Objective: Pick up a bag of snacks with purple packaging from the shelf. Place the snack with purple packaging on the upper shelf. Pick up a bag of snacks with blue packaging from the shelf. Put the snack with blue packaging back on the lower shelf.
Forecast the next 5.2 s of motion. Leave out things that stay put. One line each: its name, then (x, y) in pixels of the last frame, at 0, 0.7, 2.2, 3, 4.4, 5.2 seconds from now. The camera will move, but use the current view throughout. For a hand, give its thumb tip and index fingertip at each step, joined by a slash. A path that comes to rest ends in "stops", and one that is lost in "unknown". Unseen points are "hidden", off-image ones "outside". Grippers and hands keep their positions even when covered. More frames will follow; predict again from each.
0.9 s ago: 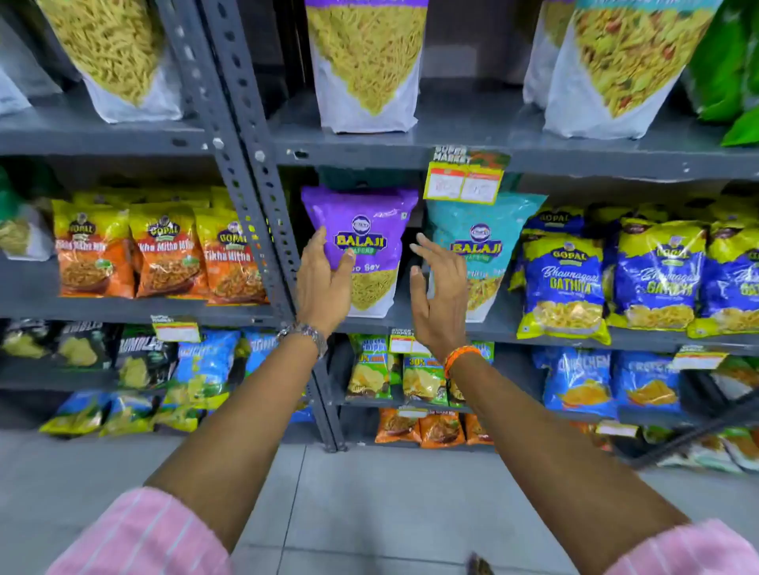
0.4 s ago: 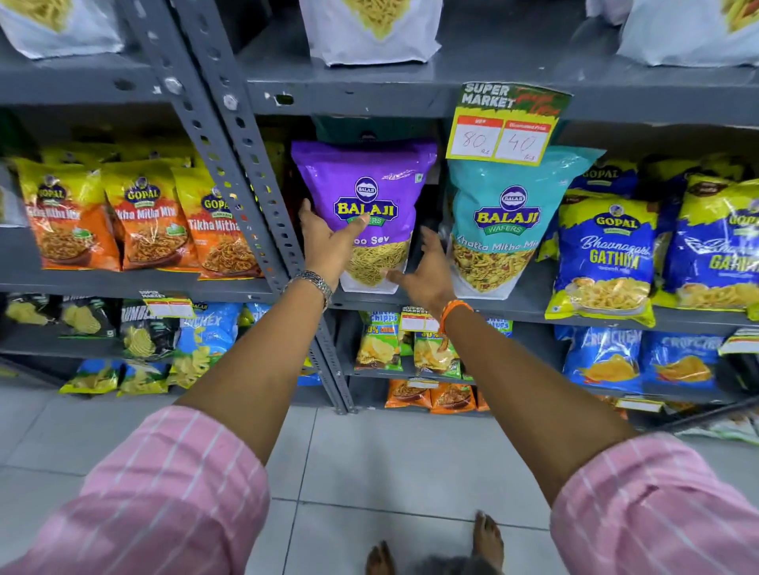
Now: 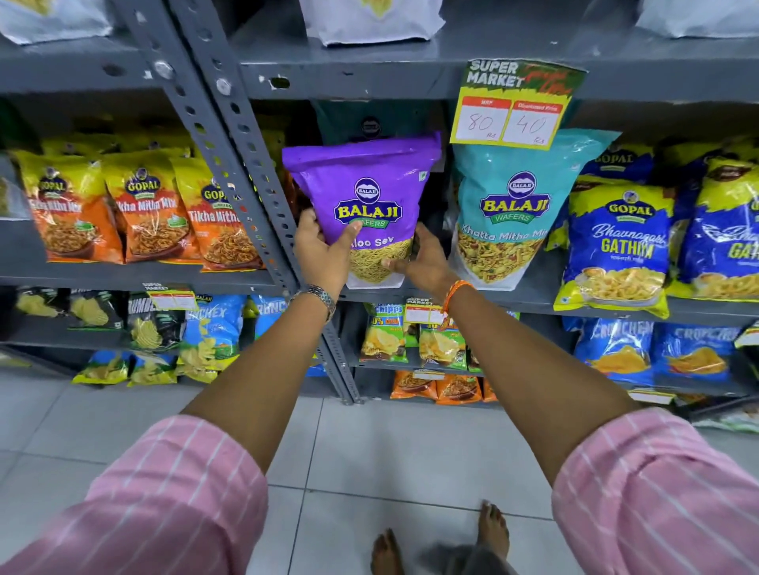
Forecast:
purple Balaji Aloo Sev bag: (366, 213) (390, 240) outside outside stops
teal Balaji Khatta Mitha bag: (702, 15) (702, 15) (702, 15) outside outside (375, 242)
left hand: (357, 226)/(334, 217) (374, 249)/(338, 231) outside outside outside/(676, 25) (395, 310)/(351, 262)
right hand: (379, 270)/(395, 235) (411, 317)/(425, 266) outside outside outside (389, 246)/(397, 220)

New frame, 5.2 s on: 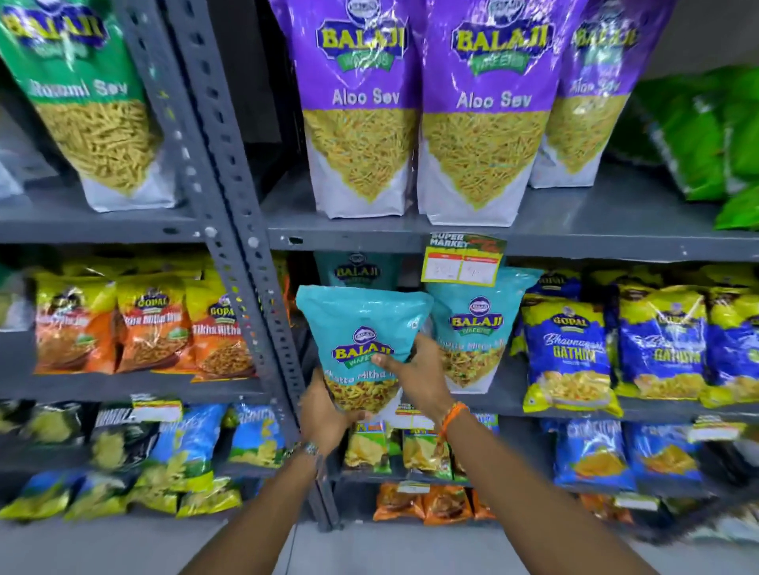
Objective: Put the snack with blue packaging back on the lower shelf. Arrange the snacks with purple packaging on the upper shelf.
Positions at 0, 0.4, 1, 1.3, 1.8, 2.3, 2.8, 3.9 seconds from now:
purple Balaji Aloo Sev bag: (489, 97) (489, 97) (489, 97) (489, 97) (489, 97) (495, 82) (548, 70) (634, 88)
teal Balaji Khatta Mitha bag: (362, 353) (362, 323) (362, 316) (362, 315) (386, 312) stops
left hand: (382, 417)/(340, 371) (373, 385)/(344, 346) (372, 377)/(343, 339) (364, 378)/(328, 343) (378, 302)/(352, 266) (491, 189)/(429, 163) (542, 187)/(468, 137) (597, 191)/(557, 145)
right hand: (375, 358)/(381, 336) (370, 329)/(378, 311) (369, 326)/(379, 310) (371, 330)/(387, 309) (512, 278)/(533, 275) (509, 129)/(533, 96) (554, 125)/(569, 93) (638, 155)/(645, 125)

